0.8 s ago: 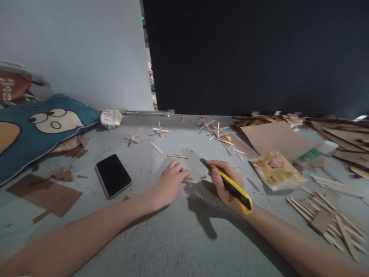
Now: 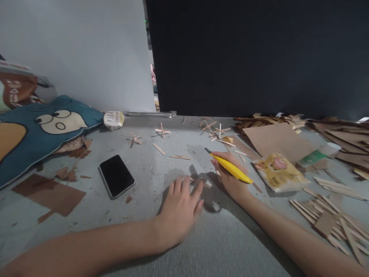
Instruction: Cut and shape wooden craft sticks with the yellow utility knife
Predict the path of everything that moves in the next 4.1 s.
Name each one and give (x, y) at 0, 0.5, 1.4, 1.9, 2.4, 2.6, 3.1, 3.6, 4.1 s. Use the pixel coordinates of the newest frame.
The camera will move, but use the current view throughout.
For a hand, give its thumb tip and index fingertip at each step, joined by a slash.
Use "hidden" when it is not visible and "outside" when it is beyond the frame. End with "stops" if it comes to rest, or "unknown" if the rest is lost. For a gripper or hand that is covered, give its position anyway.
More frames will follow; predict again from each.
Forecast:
yellow utility knife: (231, 168) (224, 159) (220, 159) (221, 159) (219, 158) (219, 159) (223, 158) stops
left hand: (200, 200)/(201, 183) (200, 194)/(206, 188) (196, 192)/(206, 188) (196, 192)/(206, 188) (206, 202)/(212, 190) (211, 206)/(212, 189) (208, 209)/(213, 194) (207, 206)/(214, 193) (206, 206)/(213, 192)
right hand: (214, 160)/(211, 158) (214, 158)/(221, 158) (210, 161)/(216, 161) (208, 164)/(214, 160) (207, 165)/(211, 161) (207, 165)/(211, 162) (210, 165)/(214, 164) stops

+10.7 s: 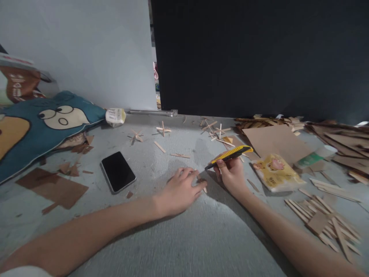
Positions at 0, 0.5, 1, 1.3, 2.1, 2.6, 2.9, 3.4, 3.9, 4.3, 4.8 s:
yellow utility knife: (228, 155) (230, 164) (228, 161) (227, 158) (220, 161) (217, 161) (216, 162) (216, 162) (216, 163) (215, 164) (223, 165)
wooden craft stick: (201, 181) (196, 176) (192, 178) (194, 177) (195, 175) (194, 175) (194, 175) (194, 175) (194, 175) (194, 176) (194, 172)
left hand: (199, 190)/(205, 185) (190, 173)/(189, 180) (189, 172)/(190, 175) (194, 181)/(201, 178) (199, 186)/(198, 172) (198, 186)/(199, 173) (198, 186)/(199, 172) (199, 187)/(199, 173) (198, 187)/(198, 173) (200, 185)/(198, 175) (199, 186)/(197, 166)
right hand: (216, 157)/(221, 160) (215, 159)/(225, 163) (211, 159)/(216, 161) (214, 157)/(220, 156) (202, 165)/(215, 161) (200, 168)/(210, 164) (200, 168)/(209, 164) (200, 169)/(210, 164) (201, 170)/(206, 168) (201, 170)/(207, 167) (203, 166)/(212, 165)

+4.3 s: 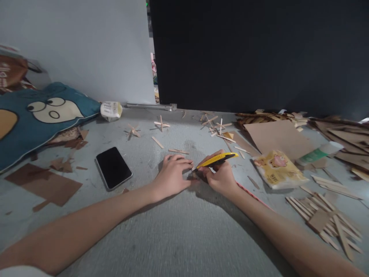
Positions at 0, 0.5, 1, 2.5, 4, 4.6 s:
yellow utility knife: (215, 160) (223, 161) (225, 159) (200, 184) stops
wooden craft stick: (192, 172) (193, 169) (194, 171) (184, 157) (187, 158) (186, 159)
left hand: (198, 182)/(196, 171) (197, 182)/(196, 162) (197, 184)/(196, 164) (189, 168)/(184, 147) (185, 168)/(191, 153) (186, 169)/(190, 154)
right hand: (200, 167)/(206, 163) (202, 163)/(212, 161) (205, 160)/(213, 159) (207, 165)/(196, 161) (194, 167)/(194, 172) (191, 169)/(193, 174)

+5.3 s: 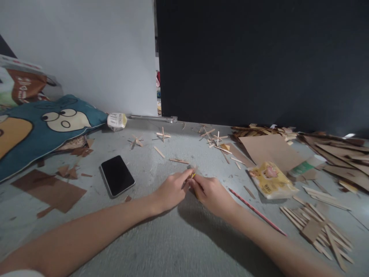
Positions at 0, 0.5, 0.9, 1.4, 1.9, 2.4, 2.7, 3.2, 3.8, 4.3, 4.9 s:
yellow utility knife: (193, 177) (193, 177) (193, 177) (193, 177) (193, 177) (210, 177) (212, 165) stops
wooden craft stick: (192, 172) (193, 173) (193, 177) (189, 173) (185, 163) (186, 183) (187, 188) stops
thin wooden craft stick: (191, 170) (190, 166) (192, 166) (209, 174) (209, 158) (212, 158) stops
red pencil: (256, 211) (256, 211) (256, 211) (256, 211) (256, 211) (253, 209) (251, 208) (251, 212) (230, 183) (225, 194) (223, 194)
left hand: (189, 181)/(198, 170) (189, 181)/(198, 174) (193, 183)/(200, 177) (190, 169)/(192, 173) (189, 172)/(190, 166) (185, 191)/(189, 185) (187, 196)/(192, 186) (191, 199)/(197, 186) (192, 200)/(196, 186) (190, 198)/(191, 170) (192, 201)/(195, 188)
right hand: (191, 181)/(193, 191) (193, 177)/(194, 189) (199, 173)/(197, 174) (203, 174)/(203, 177) (201, 170)/(200, 164) (213, 183)/(206, 172) (246, 203)/(242, 197) (256, 201)/(248, 190) (216, 171)/(208, 162) (201, 191)/(196, 192) (200, 193)/(197, 194)

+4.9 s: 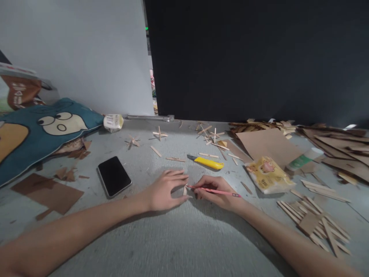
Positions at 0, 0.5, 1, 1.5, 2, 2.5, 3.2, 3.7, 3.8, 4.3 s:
left hand: (188, 199)/(192, 186) (187, 201)/(190, 176) (188, 202)/(187, 168) (189, 202)/(188, 171) (187, 200)/(189, 173) stops
right hand: (196, 191)/(193, 192) (196, 190)/(197, 194) (195, 191)/(198, 195) (196, 192)/(197, 197) (196, 191)/(198, 195) stops

